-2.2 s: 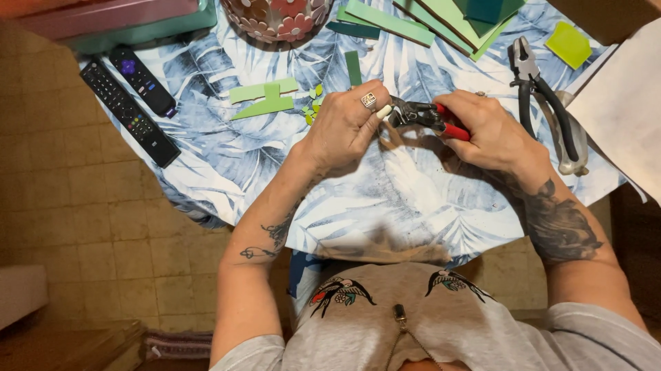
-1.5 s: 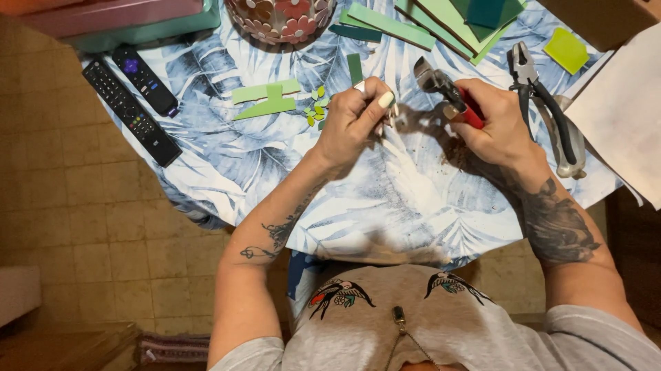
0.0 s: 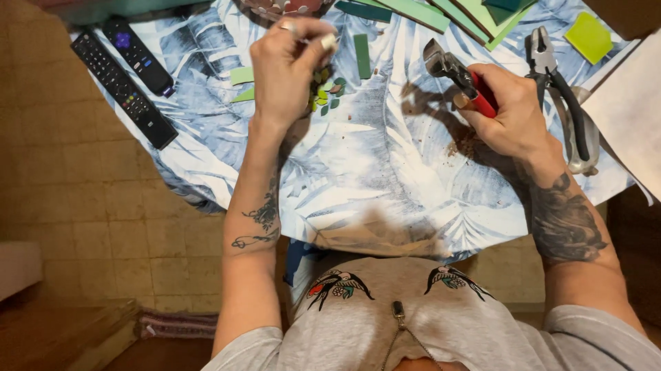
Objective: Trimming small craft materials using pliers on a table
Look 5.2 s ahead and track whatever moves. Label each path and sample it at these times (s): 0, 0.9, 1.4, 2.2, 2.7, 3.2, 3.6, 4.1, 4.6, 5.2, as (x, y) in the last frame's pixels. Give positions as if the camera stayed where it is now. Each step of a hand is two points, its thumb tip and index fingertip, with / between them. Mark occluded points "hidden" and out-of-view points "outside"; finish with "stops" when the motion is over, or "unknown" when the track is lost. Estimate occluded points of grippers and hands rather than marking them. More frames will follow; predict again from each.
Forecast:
red-handled tile nippers: (458, 75) (463, 77) (477, 69) (499, 73) (518, 68) (540, 54) (536, 44) (548, 34) (532, 37) (544, 39)
short dark green tile strip: (362, 56) (362, 56) (362, 56) (362, 56) (362, 56) (365, 60) (368, 64) (279, 56) hidden hidden
pale green tile strip: (243, 75) (243, 75) (243, 75) (243, 75) (243, 75) (243, 75) (243, 75) (243, 75) (283, 70) (229, 57)
pointed light green tile strip: (245, 96) (245, 96) (245, 96) (245, 96) (245, 96) (245, 96) (245, 96) (245, 96) (282, 94) (266, 82)
left hand: (330, 38)/(331, 29) (394, 124)/(392, 68) (430, 154)/(425, 91) (423, 162)/(415, 115) (467, 162)/(460, 104) (388, 79)/(392, 55) (362, 44)/(359, 46) (269, 60)/(265, 54) (282, 102)/(293, 75) (293, 70)/(293, 53)
right hand: (461, 97)/(465, 78) (462, 99)/(469, 77) (473, 100)/(480, 73) (487, 90)/(490, 73) (496, 87)/(500, 62) (506, 80)/(498, 60) (506, 71)/(495, 57) (515, 63)/(504, 48) (500, 66)/(490, 55) (510, 67)/(498, 49)

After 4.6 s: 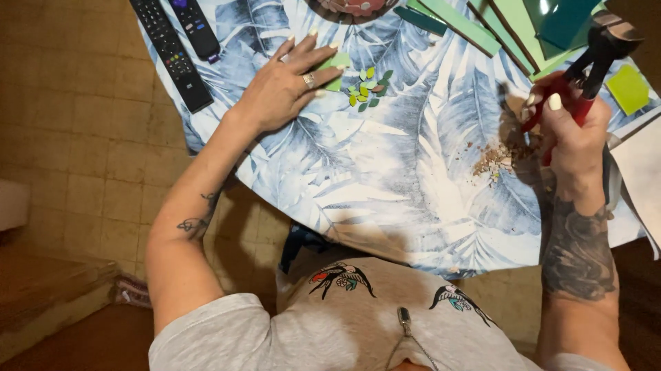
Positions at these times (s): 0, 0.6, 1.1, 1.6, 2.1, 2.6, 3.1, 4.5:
red-handled tile nippers: (585, 76) (600, 80) (565, 62) (528, 70) (536, 86) (482, 109) (475, 115) (473, 115)
teal tile strip with tan underside: (420, 20) (420, 20) (435, 26) (428, 52) (420, 83) (419, 91) (419, 94) (402, 93)
pale green tile strip: (336, 61) (284, 37) (290, 35) stops
pointed light green tile strip: (329, 83) (311, 69) (297, 58) stops
left hand: (325, 92)/(343, 67) (345, 62)/(350, 46) (413, 28)/(419, 25) (412, 35)/(417, 32) (429, 80)/(417, 72) (427, 87)/(408, 87) (431, 94)/(419, 92) (426, 98)/(443, 81)
right hand: (547, 98)/(538, 87) (561, 100)/(550, 82) (532, 78)/(541, 67) (511, 93)/(517, 97) (532, 114)/(531, 114) (506, 142)/(503, 109) (500, 147)/(498, 108) (499, 141)/(497, 125)

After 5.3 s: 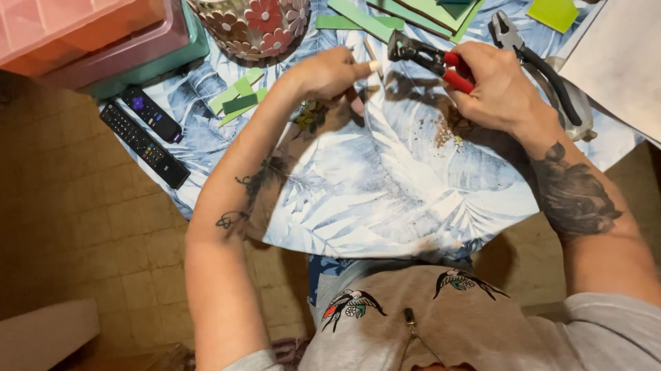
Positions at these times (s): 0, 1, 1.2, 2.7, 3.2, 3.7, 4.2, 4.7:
red-handled tile nippers: (430, 60) (417, 93) (418, 93) (408, 97) stops
teal tile strip with tan underside: (373, 57) (355, 65) stops
small teal tile chip: hidden (403, 107) (403, 107) hidden hidden hidden (361, 102) hidden
left hand: (374, 72)/(359, 92) (375, 97)/(398, 89) (398, 112)/(410, 107) (349, 92)/(349, 99) (348, 96)/(350, 103) (351, 100)/(356, 100) (350, 100)/(357, 103) (348, 107)/(349, 109)
right hand: (454, 82)/(456, 70) (409, 110)/(420, 86) (411, 108)/(421, 86) (435, 117)/(421, 88) (437, 117)/(422, 89) (439, 118)/(428, 95) (440, 119)/(433, 104) (437, 122)/(417, 90)

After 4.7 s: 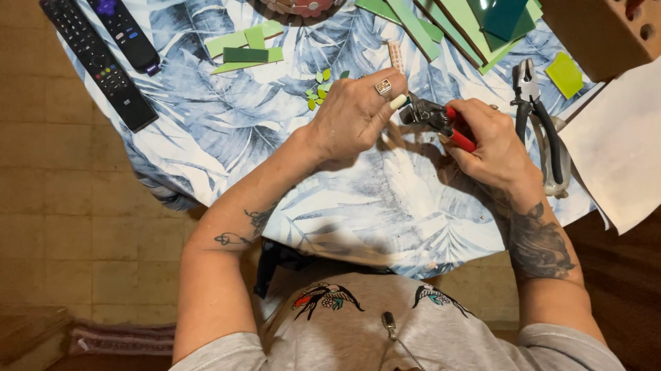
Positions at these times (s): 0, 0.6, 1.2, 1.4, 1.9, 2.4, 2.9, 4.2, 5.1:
left hand: (393, 104)/(391, 106) (388, 111)/(385, 111) (395, 106)/(397, 114) (395, 104)/(395, 112) (399, 107)/(388, 116) (387, 114)/(383, 114) (382, 117)/(383, 118) (402, 101)/(393, 108) (405, 98)/(396, 112)
right hand: (455, 146)/(447, 108) (455, 148)/(446, 114) (453, 141)/(450, 123) (454, 144)/(446, 114) (453, 149)/(442, 112) (455, 149)/(445, 109) (461, 152)/(450, 118) (455, 145)/(450, 106) (457, 144)/(451, 116)

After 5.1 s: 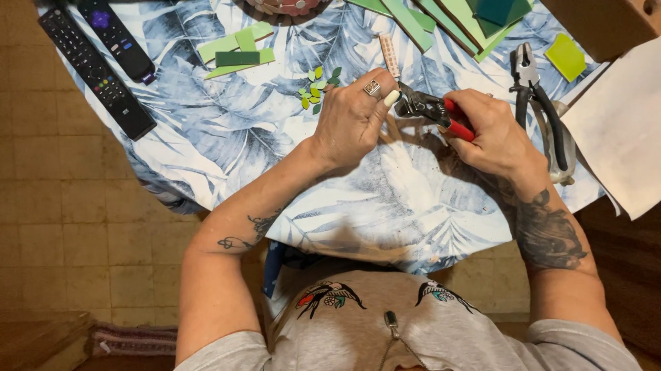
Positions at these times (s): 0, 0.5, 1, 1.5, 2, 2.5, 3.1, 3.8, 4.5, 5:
red-handled tile nippers: (432, 109) (432, 110) (433, 112) (433, 113) (435, 113) (434, 115) (429, 117) (430, 119) (474, 94) (475, 101)
small teal tile chip: hidden hidden hidden hidden hidden (396, 108) hidden hidden (414, 110) (429, 120)
left hand: (392, 92)/(385, 106) (387, 96)/(380, 105) (380, 110)/(378, 107) (378, 111)/(383, 107) (379, 106)/(380, 108) (376, 113)/(378, 107) (376, 114)/(376, 114) (371, 116)/(370, 115) (407, 107)/(413, 121) (424, 123)/(426, 142)
right hand: (454, 135)/(446, 106) (451, 135)/(440, 99) (455, 138)/(443, 98) (456, 139)/(444, 103) (459, 133)/(456, 123) (457, 139)/(443, 102) (457, 143)/(440, 102) (458, 138)/(446, 116) (432, 130)/(444, 100) (433, 125)/(445, 106)

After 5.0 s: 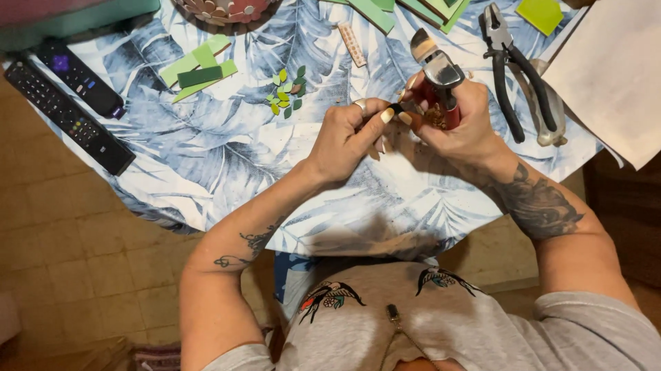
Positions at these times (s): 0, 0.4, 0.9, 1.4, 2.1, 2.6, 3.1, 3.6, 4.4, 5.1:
red-handled tile nippers: (440, 80) (440, 78) (457, 68) (448, 67) (437, 68) (428, 76) (426, 86) (421, 94) (397, 93) (397, 97)
small teal tile chip: (396, 108) (401, 112) (373, 133) hidden hidden (388, 119) (393, 121) hidden hidden hidden
left hand: (389, 113)/(397, 130) (390, 114)/(396, 146) (366, 98)/(364, 96) (373, 134)/(373, 125) (362, 121)/(373, 108) (386, 110)/(375, 128) (379, 109)/(372, 134) (394, 135)/(382, 145) (343, 76)/(335, 95) (343, 85)/(342, 92)
right hand: (401, 112)/(410, 91) (407, 112)/(408, 93) (422, 92)/(423, 74) (419, 91)/(422, 67) (412, 95)/(412, 75) (397, 122)/(405, 88) (396, 127)/(399, 95) (399, 136)/(398, 103) (417, 116)/(409, 86) (418, 120)/(407, 86)

